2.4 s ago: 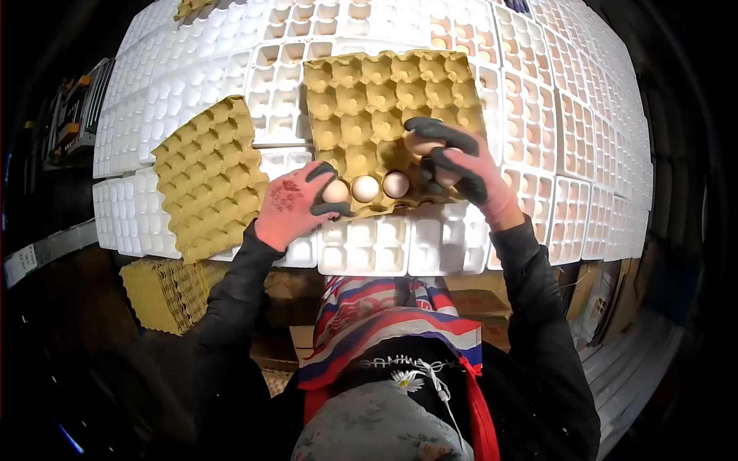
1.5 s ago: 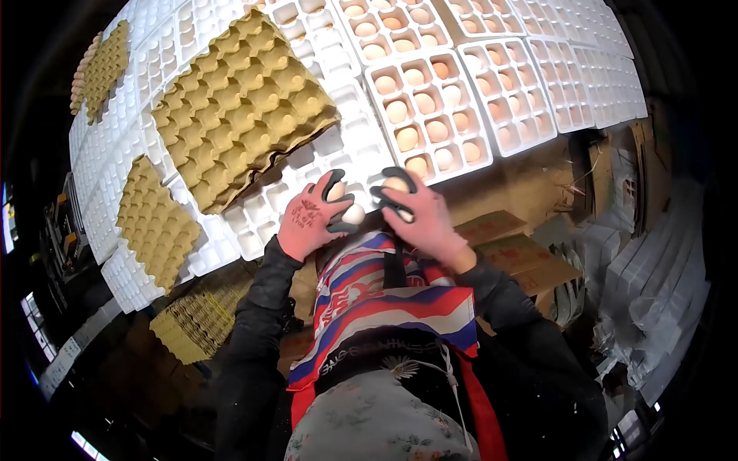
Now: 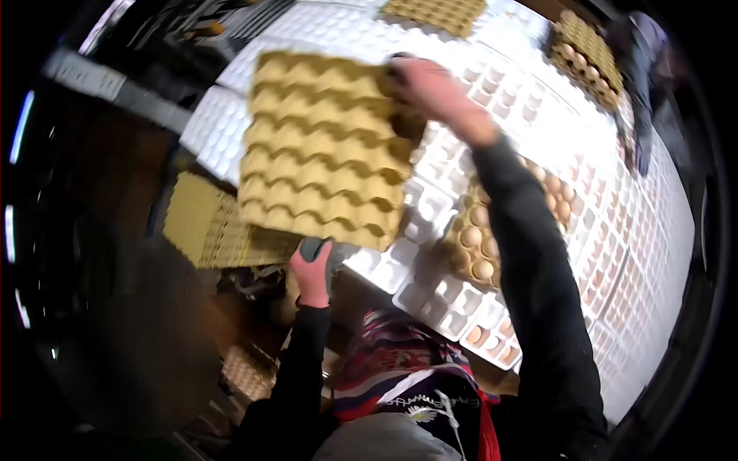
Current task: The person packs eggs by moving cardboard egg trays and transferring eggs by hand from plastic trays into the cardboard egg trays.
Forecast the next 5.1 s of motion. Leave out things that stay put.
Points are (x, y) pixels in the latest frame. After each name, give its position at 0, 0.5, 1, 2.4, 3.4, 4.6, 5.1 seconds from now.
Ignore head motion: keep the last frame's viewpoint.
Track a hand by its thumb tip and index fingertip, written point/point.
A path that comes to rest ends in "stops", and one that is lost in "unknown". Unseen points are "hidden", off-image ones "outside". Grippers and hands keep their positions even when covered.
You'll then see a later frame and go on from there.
handful of eggs: hidden (508, 147) (482, 137) (554, 130) hidden hidden hidden
handful of eggs: hidden hidden hidden (577, 190) (608, 221) hidden hidden
left hand: (326, 240)/(321, 237) (493, 157)/(496, 130) (493, 136)/(491, 132) (563, 121)/(574, 111) (568, 189)/(573, 179) (599, 243)/(612, 236) (588, 282)/(603, 276)
right hand: (402, 90)/(405, 80) (542, 178)/(545, 158) (526, 167)/(523, 151) (589, 146)/(592, 137) (610, 227)/(606, 208) (615, 226)/(620, 220) (613, 301)/(617, 294)

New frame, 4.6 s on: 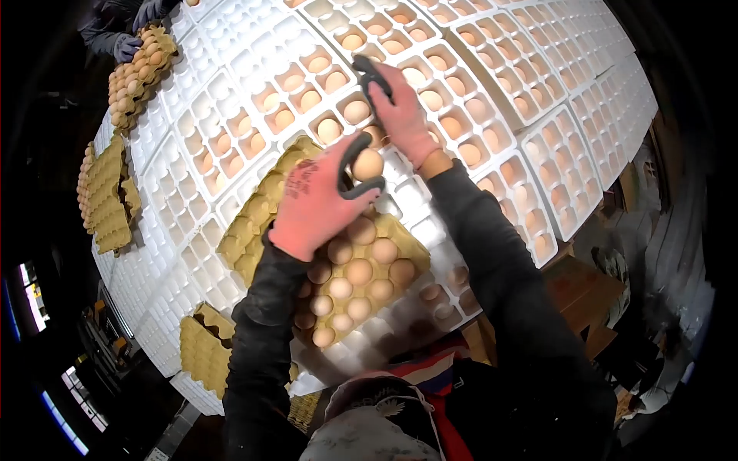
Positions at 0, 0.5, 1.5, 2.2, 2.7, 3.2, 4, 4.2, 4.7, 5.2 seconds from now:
yellow cardboard egg tray: (323, 236) (323, 236) (428, 107) (473, 74) stops
handful of eggs: hidden hidden (374, 103) (395, 48) hidden hidden hidden hidden hidden hidden
handful of eggs: hidden hidden hidden hidden (468, 70) (295, 179) hidden hidden hidden hidden
handful of eggs: hidden hidden hidden hidden (501, 57) (383, 112) hidden hidden hidden hidden
left hand: (364, 178)/(366, 135) (428, 204)/(436, 169) (380, 139)/(332, 122) (397, 40)/(396, 31) (473, 90)/(466, 67) (311, 194)/(293, 176) (361, 221)/(350, 194) (450, 147)/(428, 100) (471, 127)/(456, 123) (502, 112)/(494, 87)
right hand: (369, 87)/(367, 65) (488, 181)/(484, 151) (516, 99)/(525, 73) (508, 26)/(483, 14) (511, 69)/(498, 50) (383, 88)/(370, 98) (387, 210)/(379, 179) (493, 122)/(477, 82) (512, 150)/(494, 122) (527, 78)/(518, 61)

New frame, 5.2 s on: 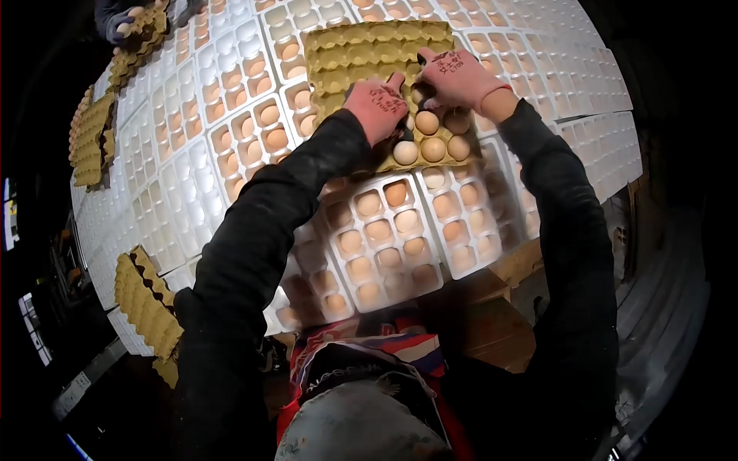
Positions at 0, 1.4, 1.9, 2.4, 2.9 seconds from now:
handful of eggs: hidden (425, 139) (425, 139) (433, 145) (229, 316)
handful of eggs: hidden hidden hidden (462, 143) (307, 294)
left hand: (392, 135)/(393, 109) (340, 234)/(329, 195) (428, 96)/(419, 108) (421, 149)/(426, 134) (234, 340)/(212, 316)
right hand: (434, 104)/(431, 85) (454, 132)/(456, 102) (464, 130)/(453, 104) (471, 157)/(465, 137) (314, 318)/(303, 276)

